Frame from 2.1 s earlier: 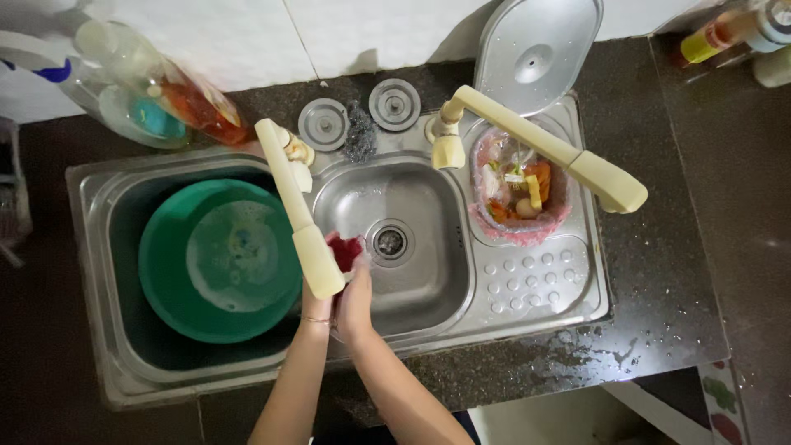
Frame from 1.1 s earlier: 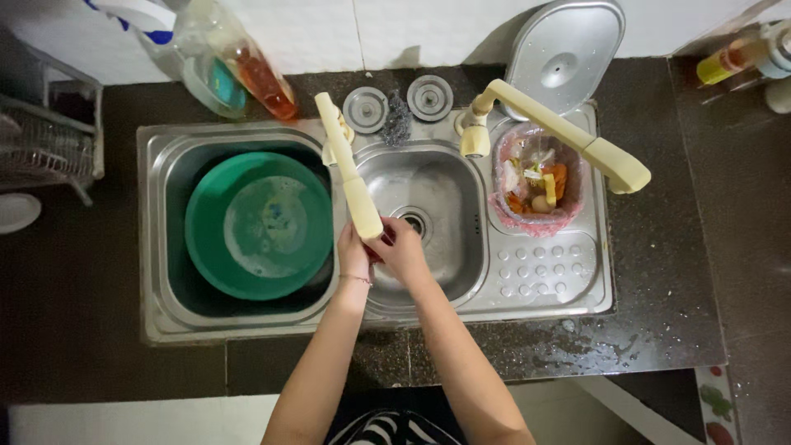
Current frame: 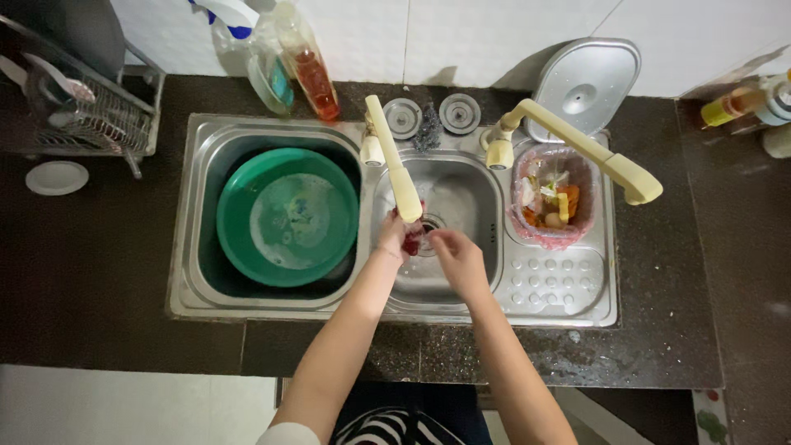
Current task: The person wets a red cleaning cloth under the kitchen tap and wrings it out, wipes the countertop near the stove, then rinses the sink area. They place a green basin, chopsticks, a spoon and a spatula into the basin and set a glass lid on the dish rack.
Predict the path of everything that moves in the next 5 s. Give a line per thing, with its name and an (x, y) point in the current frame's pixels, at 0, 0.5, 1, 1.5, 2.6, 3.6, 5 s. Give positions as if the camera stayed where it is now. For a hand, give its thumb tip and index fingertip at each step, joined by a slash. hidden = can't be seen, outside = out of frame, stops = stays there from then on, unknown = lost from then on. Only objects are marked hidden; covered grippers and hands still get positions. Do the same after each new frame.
red cleaning cloth: (413, 239) (407, 235) (394, 219) (405, 230) (627, 311) (687, 287) (501, 299)
left hand: (415, 197)/(420, 202) (389, 203)/(405, 196) (357, 245)/(358, 225) (401, 264)/(402, 246) (403, 274)/(387, 271) (394, 261)/(380, 266) (405, 257)/(395, 259)
right hand: (433, 241)/(431, 234) (435, 211)/(410, 197) (403, 205)/(393, 197) (412, 205)/(394, 192) (620, 327)/(626, 306) (673, 289)/(689, 277) (503, 331)/(491, 307)

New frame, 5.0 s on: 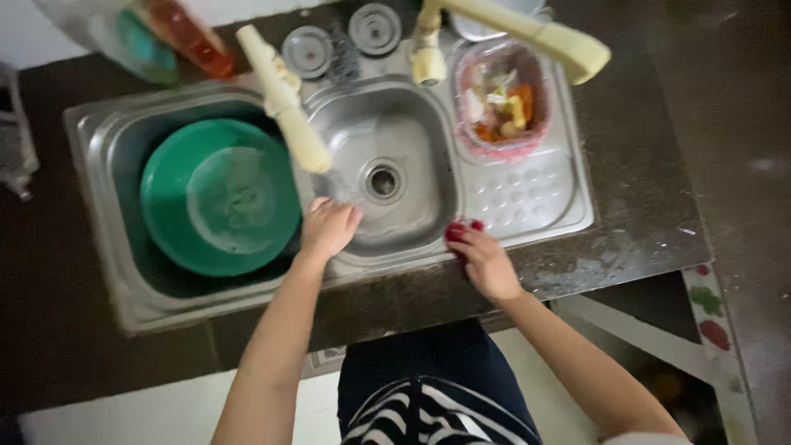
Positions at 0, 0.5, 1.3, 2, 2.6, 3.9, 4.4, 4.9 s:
red cleaning cloth: (462, 232) (336, 163) (365, 170) (379, 165) (381, 165) (376, 163) (373, 160) (360, 156)
left hand: (356, 214)/(348, 218) (245, 245)/(263, 239) (285, 243)/(299, 244) (299, 242)/(302, 244) (300, 240)/(303, 244) (304, 243)/(302, 250) stops
right hand: (471, 264)/(454, 243) (328, 166)/(326, 159) (364, 151)/(361, 152) (396, 133)/(376, 135) (396, 133)/(374, 136) (374, 131)/(371, 142) (373, 144)/(369, 137) (363, 142)/(357, 129)

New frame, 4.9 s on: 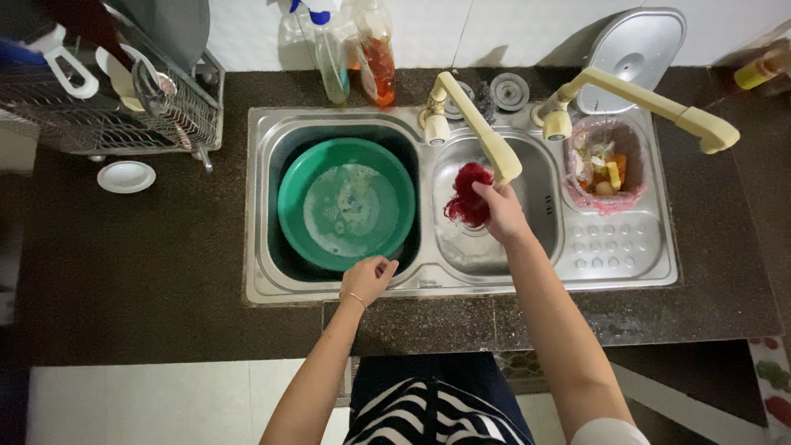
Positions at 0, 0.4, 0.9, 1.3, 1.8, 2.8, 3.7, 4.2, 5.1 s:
red cleaning cloth: (471, 195) (478, 192) (481, 204) (481, 204) (481, 211) (502, 235) (469, 263) (435, 252) (398, 131)
left hand: (396, 265)/(387, 273) (397, 263)/(387, 272) (392, 264)/(387, 269) (440, 195)/(464, 188) (483, 172)/(490, 189) (405, 122)/(426, 123) (392, 213)/(390, 208) (287, 279)/(281, 268) (306, 293)/(290, 270)
right hand: (479, 184)/(471, 172) (479, 186)/(484, 184) (487, 188)/(486, 193) (489, 196)/(494, 182) (521, 212)/(506, 212) (502, 204)/(496, 215) (470, 267)/(477, 243) (431, 258)/(442, 243) (390, 125)/(405, 124)

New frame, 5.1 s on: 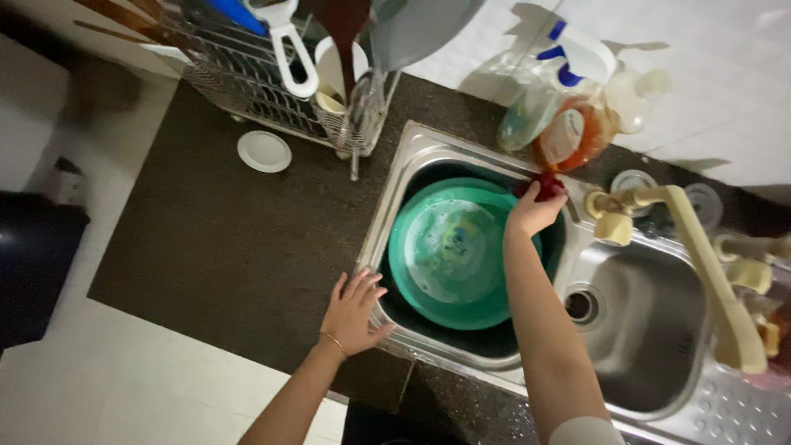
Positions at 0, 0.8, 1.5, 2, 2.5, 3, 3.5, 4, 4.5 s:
red cleaning cloth: (544, 188) (402, 185) (413, 329) (602, 309) (650, 385) (616, 381) (575, 310) (580, 318) (570, 313)
left hand: (392, 325)/(382, 290) (375, 313)/(371, 286) (358, 294)/(358, 269) (361, 293)/(357, 272) (424, 278)/(423, 267) (600, 212)/(571, 191) (572, 242)/(586, 254) (585, 274)/(592, 283) (546, 196)/(565, 203)
right hand: (539, 179)/(555, 184) (394, 187)/(405, 168) (411, 330)/(412, 327) (620, 290)/(608, 283) (685, 392)/(658, 364) (653, 391)/(623, 363) (609, 292)/(577, 281) (592, 285)/(577, 282) (588, 288)/(570, 283)

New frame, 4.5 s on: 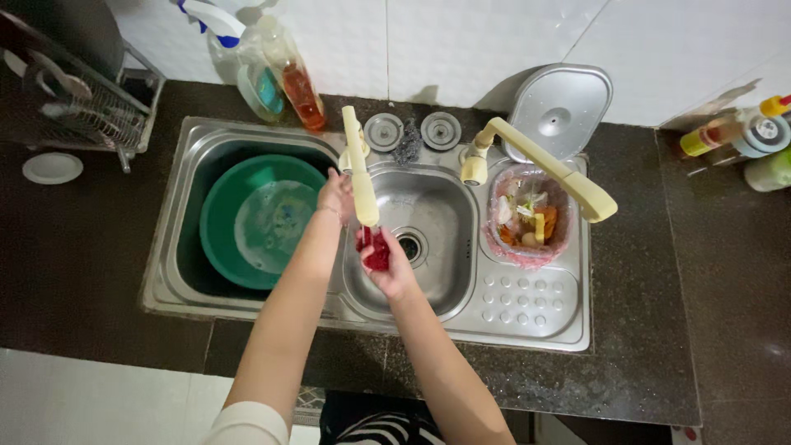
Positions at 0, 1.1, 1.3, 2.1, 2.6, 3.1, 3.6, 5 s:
red cleaning cloth: (376, 251) (446, 294) (447, 260) (389, 111) (401, 189) (393, 163) (414, 174) (446, 239)
steel wool scrubber: (409, 141) (414, 140) (418, 156) hidden hidden (384, 236) (392, 232) (397, 245)
round metal sink strainer: (440, 131) (440, 131) (440, 131) (440, 131) (440, 131) (440, 131) (440, 131) (401, 217)
left hand: (333, 157)/(357, 160) (423, 155)/(405, 120) (420, 174)/(414, 143) (406, 192)/(389, 155) (398, 193)/(379, 145) (365, 227)/(358, 197) (373, 236)/(381, 213) (403, 230)/(398, 220)
right hand: (385, 225)/(369, 225) (440, 275)/(445, 282) (439, 254)/(449, 249) (398, 121)/(390, 113) (413, 201)/(404, 183) (395, 184)/(389, 165) (405, 198)/(407, 170) (447, 257)/(443, 235)

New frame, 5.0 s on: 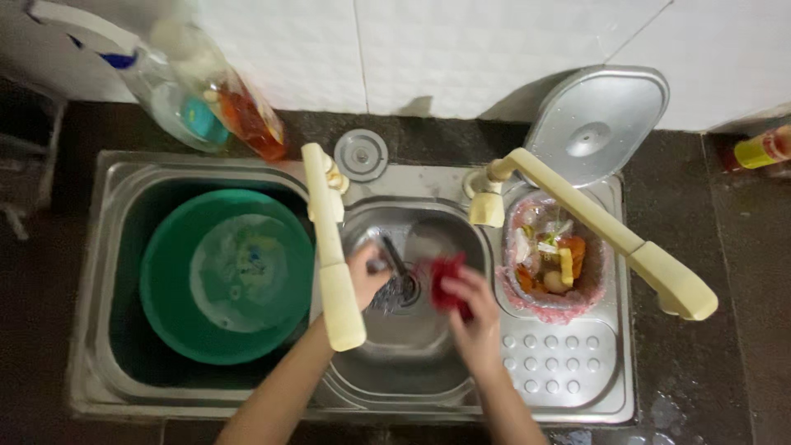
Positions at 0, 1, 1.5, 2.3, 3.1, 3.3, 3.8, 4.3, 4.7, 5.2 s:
red cleaning cloth: (450, 284) (438, 211) (327, 243) (459, 324) (499, 260) (499, 201) (482, 343) (570, 356) (443, 362) (542, 384)
steel wool scrubber: (389, 294) (356, 312) (328, 334) (388, 247) (428, 175) (424, 176) (416, 166) (384, 138) (392, 150) (392, 150)
round metal sink strainer: (392, 256) (359, 286) (337, 298) (401, 218) (426, 152) stops
left hand: (396, 268)/(389, 256) (360, 290)/(359, 281) (335, 306)/(332, 298) (395, 220)/(393, 213) (426, 146)/(399, 121) (425, 147)/(418, 139) (405, 130)/(408, 135) (390, 149)/(372, 125) (320, 230)/(283, 216) (300, 194)/(335, 204)
right hand: (452, 305)/(446, 281) (438, 232)/(435, 211) (329, 256)/(328, 250) (454, 338)/(450, 320) (508, 278)/(507, 258) (492, 218)/(505, 188) (481, 363)/(473, 336) (582, 384)/(582, 347) (446, 372)/(444, 365) (542, 417)/(537, 391)

